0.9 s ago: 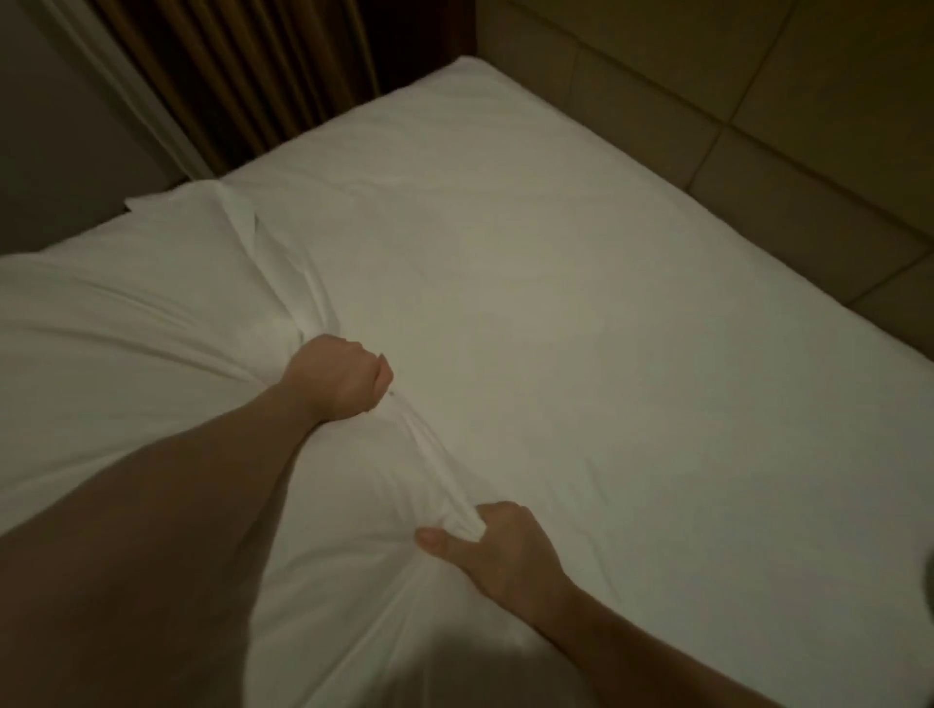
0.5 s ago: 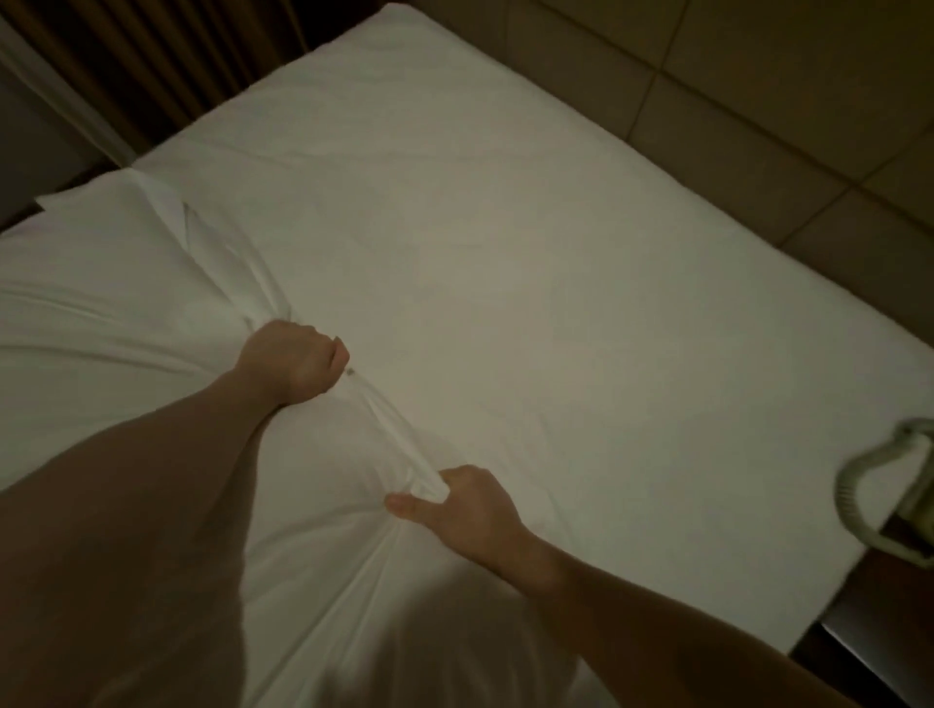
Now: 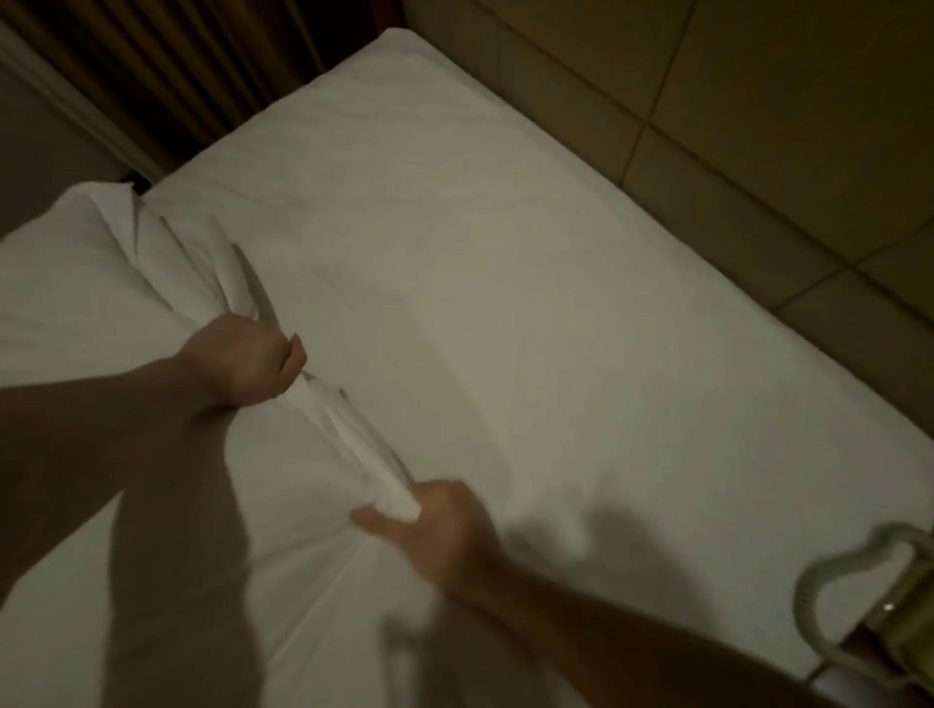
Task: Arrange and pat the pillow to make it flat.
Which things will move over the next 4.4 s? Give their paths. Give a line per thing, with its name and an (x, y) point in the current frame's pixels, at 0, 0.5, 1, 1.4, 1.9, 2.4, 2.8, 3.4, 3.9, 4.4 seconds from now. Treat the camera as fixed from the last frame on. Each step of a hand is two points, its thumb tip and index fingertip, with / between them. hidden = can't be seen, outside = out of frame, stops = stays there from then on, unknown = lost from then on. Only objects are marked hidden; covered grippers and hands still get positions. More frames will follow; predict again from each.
white pillow stack: (219, 518) (405, 363) (440, 309) (504, 287) (529, 281) (491, 291) stops
left hand: (305, 337)/(261, 360) (513, 229)/(485, 251) (585, 133)/(541, 158) (632, 139)/(603, 161) (653, 115)/(617, 145) (535, 106)/(506, 55) (402, 104)/(363, 58) (358, 183)/(297, 151) (557, 361)/(501, 321) (724, 604)/(628, 489)
right hand: (347, 511)/(392, 508) (565, 356)/(582, 385) (651, 294)/(659, 315) (692, 264)/(699, 285) (719, 233)/(716, 264) (537, 220)/(546, 185) (464, 285)/(467, 249) (441, 204)/(440, 163) (582, 318)/(579, 264) (687, 432)/(678, 351)

